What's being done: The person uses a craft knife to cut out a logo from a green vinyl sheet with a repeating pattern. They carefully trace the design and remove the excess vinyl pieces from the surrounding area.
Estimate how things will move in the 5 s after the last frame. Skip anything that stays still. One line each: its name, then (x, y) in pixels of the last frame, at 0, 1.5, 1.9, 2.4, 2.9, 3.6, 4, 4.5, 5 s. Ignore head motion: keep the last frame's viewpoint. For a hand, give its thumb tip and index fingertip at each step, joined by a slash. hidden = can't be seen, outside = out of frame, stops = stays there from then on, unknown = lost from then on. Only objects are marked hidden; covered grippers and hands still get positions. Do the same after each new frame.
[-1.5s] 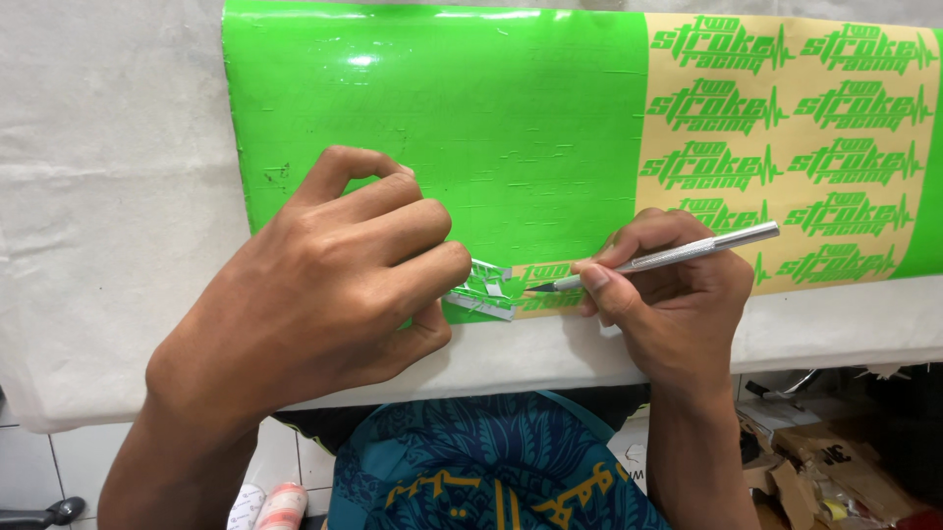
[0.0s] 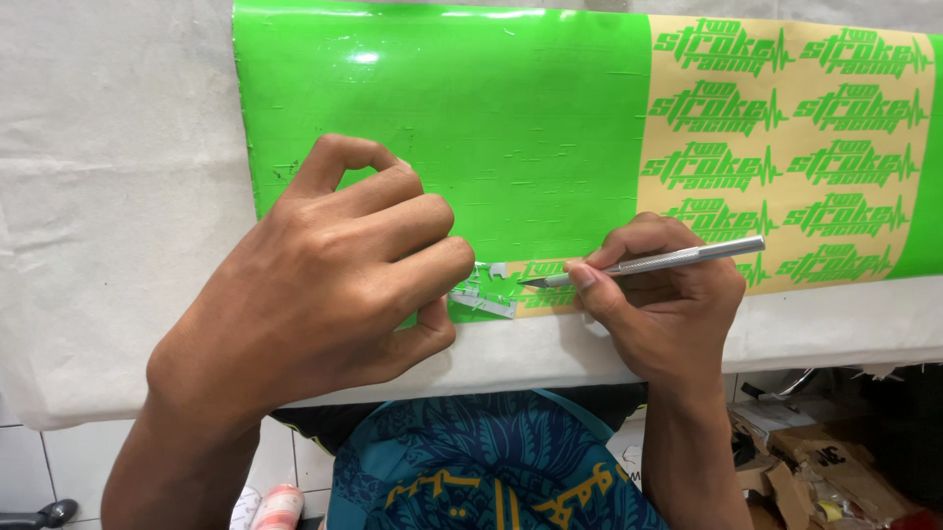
green vinyl scrap strip with grey underside: (483, 290) (463, 287) (460, 288) (463, 284) (464, 284) (463, 281) (462, 282) stops
left hand: (446, 278)/(419, 282) (402, 236)/(385, 272) (402, 234)/(384, 269) (412, 239)/(389, 266) (406, 242)/(386, 264) (408, 242)/(384, 264) (408, 242)/(384, 264) (401, 240)/(376, 262) (392, 230)/(367, 256)
right hand: (571, 260)/(599, 264) (577, 249)/(603, 260) (568, 253)/(596, 261) (563, 251)/(589, 258) (580, 257)/(601, 262) (566, 259)/(593, 262) (560, 260)/(588, 264) (568, 273)/(590, 262) (565, 278)/(589, 267)

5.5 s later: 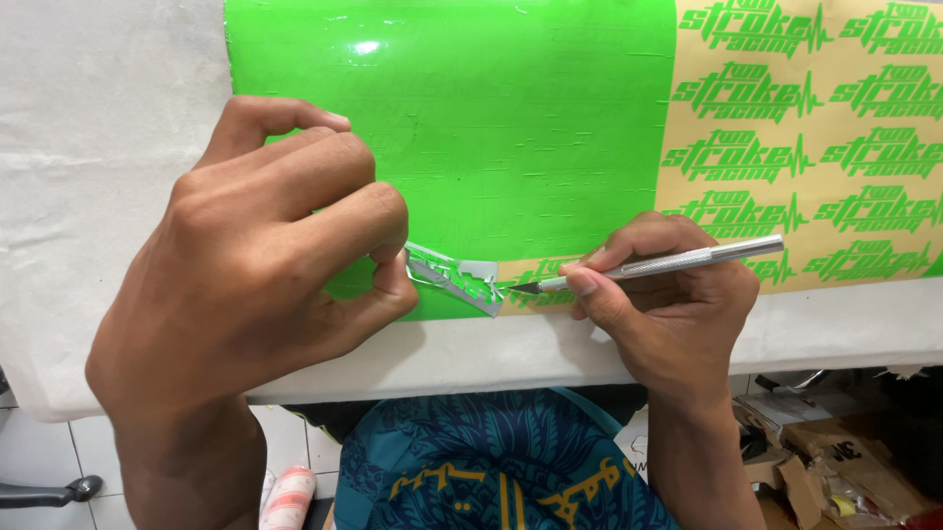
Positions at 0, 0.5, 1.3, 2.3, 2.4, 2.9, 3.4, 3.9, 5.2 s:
silver craft knife: (648, 266) (647, 268) (638, 274) (634, 276) (633, 276) (634, 280) (664, 256) (680, 263) (641, 255)
green vinyl scrap strip with grey underside: (452, 277) (446, 274) (440, 275) (440, 274) (438, 273) (438, 274) (430, 267) (405, 173) outside
left hand: (396, 218)/(355, 253) (390, 204)/(350, 244) (381, 198)/(342, 249) (360, 192)/(352, 241) (359, 195)/(350, 244) (352, 196)/(358, 240) (347, 180)/(344, 236) (311, 127)/(287, 135) outside
right hand: (570, 265)/(599, 266) (568, 265)/(597, 266) (558, 270)/(588, 272) (555, 270)/(581, 275) (554, 272)/(580, 274) (559, 281)/(581, 281) (597, 251)/(617, 252) (615, 259)/(635, 263) (588, 255)/(603, 257)

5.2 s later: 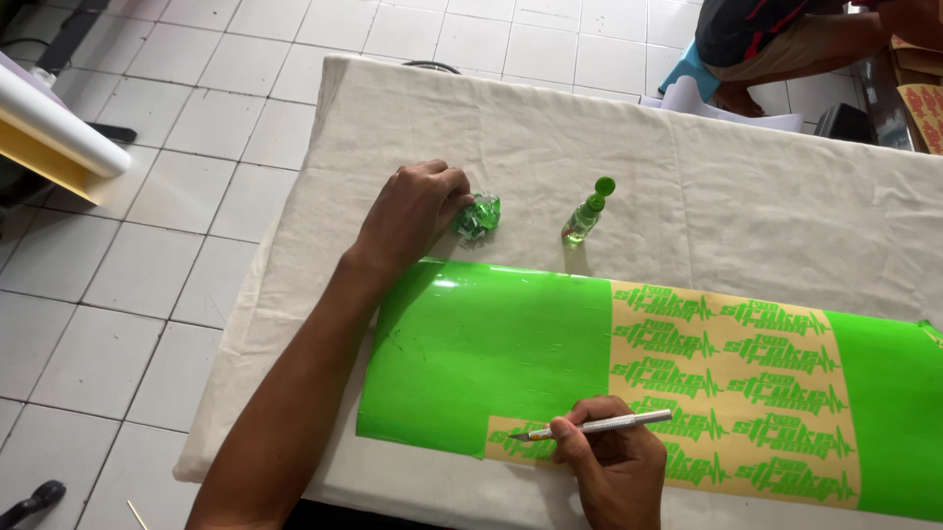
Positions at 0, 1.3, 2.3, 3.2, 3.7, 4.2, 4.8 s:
silver craft knife: (592, 427) (844, 488) (822, 458) (822, 461) (821, 463) (823, 469) (820, 475)
left hand: (472, 203)/(463, 200) (526, 447)/(531, 371) (537, 453)/(544, 423) (517, 448)/(541, 433) outside/(592, 447) outside/(584, 454) outside/(587, 468)
right hand: (556, 421)/(567, 426) (814, 452)/(796, 440) (785, 428)/(775, 430) (789, 434)/(774, 433) (786, 437)/(772, 435) (786, 443)/(774, 440) (787, 448)/(768, 442)

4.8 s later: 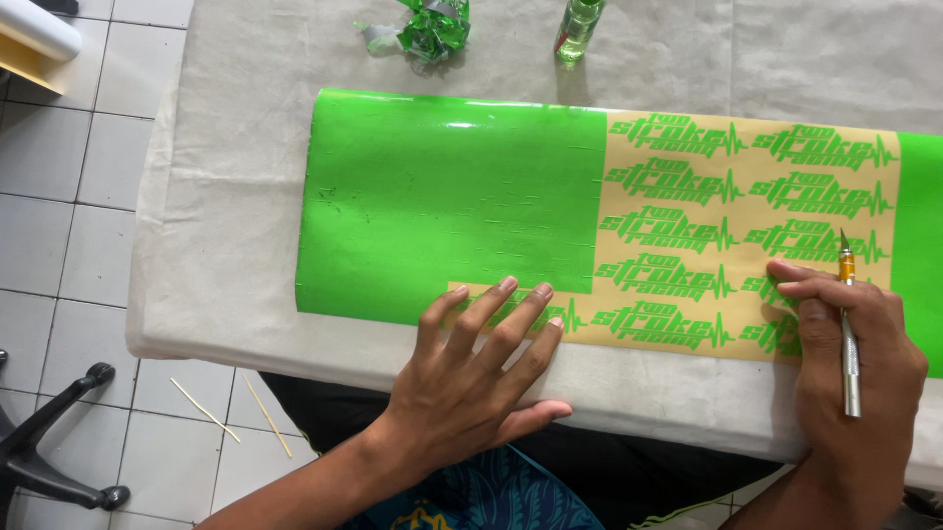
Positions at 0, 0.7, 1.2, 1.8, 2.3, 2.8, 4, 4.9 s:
silver craft knife: (847, 324) (845, 321) (853, 317) (852, 316) (870, 316) (879, 319) (793, 114) (781, 121)
small clear bottle with green flip cap: (578, 28) (578, 28) (578, 28) (578, 28) (578, 28) (578, 28) outside outside
left hand: (575, 412)/(557, 325) (526, 419)/(480, 323) (567, 409)/(529, 318) (543, 397)/(501, 301) (692, 406)/(726, 277) (703, 359)/(734, 225) (630, 10)/outside outside
right hand: (811, 295)/(786, 290) (803, 292)/(785, 293) (809, 292)/(788, 287) (812, 292)/(788, 284) (831, 288)/(802, 279) (842, 286)/(806, 271) (752, 103)/(721, 99) (747, 107)/(716, 103)

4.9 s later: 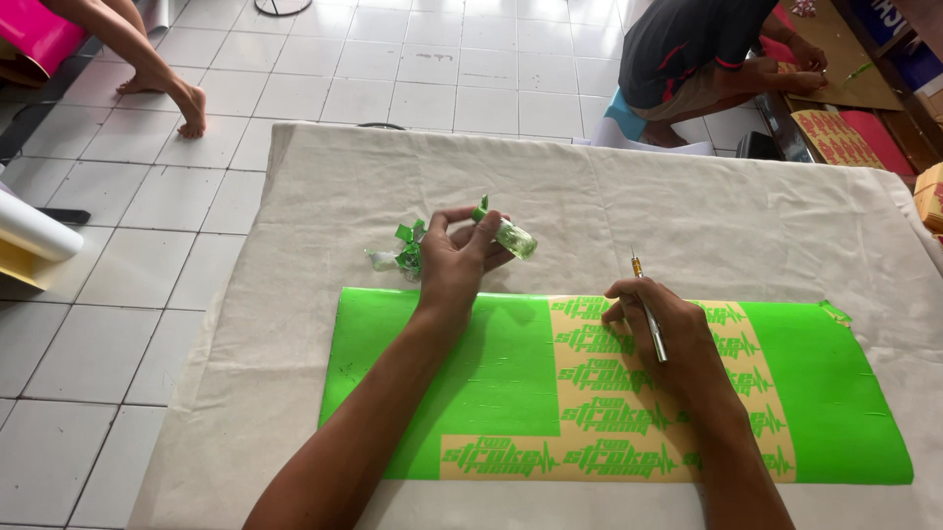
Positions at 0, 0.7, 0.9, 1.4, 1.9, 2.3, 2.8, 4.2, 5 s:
silver craft knife: (648, 308) (640, 311) (644, 306) (641, 315) (635, 315) (637, 313) (633, 316) (626, 319) (617, 318)
left hand: (497, 212)/(477, 210) (554, 276)/(521, 201) (535, 414)/(523, 340) (568, 509)/(515, 411) outside/(552, 410) outside/(556, 419) (639, 502)/(565, 392) (583, 509)/(518, 411) (625, 516)/(574, 412)
right hand: (626, 300)/(608, 298) (620, 299)/(602, 303) (621, 305)/(608, 305) (619, 313)/(607, 312) (613, 315)/(603, 314) (614, 316)/(604, 313) (613, 317)/(600, 313) (608, 319)/(594, 319) (598, 318)/(588, 316)

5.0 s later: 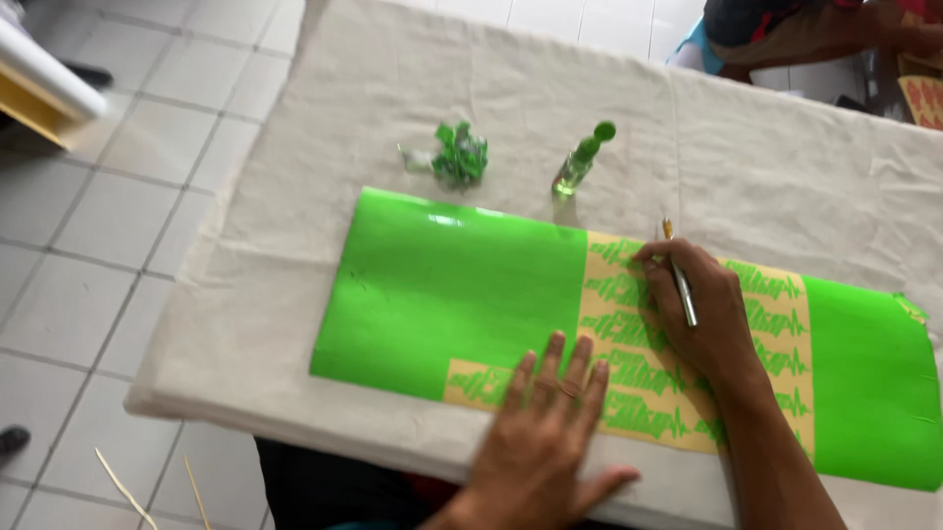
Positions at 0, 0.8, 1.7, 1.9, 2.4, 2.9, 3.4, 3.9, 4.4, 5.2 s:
silver craft knife: (678, 269) (686, 279) (684, 272) (684, 274) (682, 274) (683, 274) (689, 277) (762, 290) (742, 300) (655, 311)
left hand: (638, 474)/(607, 361) (484, 451)/(452, 389) (520, 439)/(496, 377) (521, 443)/(499, 376) (516, 458)/(493, 385) (518, 464)/(499, 377) (505, 457)/(501, 381) (534, 493)/(517, 398) outside/(542, 414) (547, 320)/(554, 284)
right hand: (656, 265)/(643, 262) (667, 274)/(642, 268) (664, 271)/(642, 264) (665, 271)/(641, 266) (665, 272)/(639, 266) (665, 266)/(640, 264) (668, 270)/(649, 259) (747, 278)/(725, 239) (722, 265)/(715, 252) (609, 340)/(613, 324)

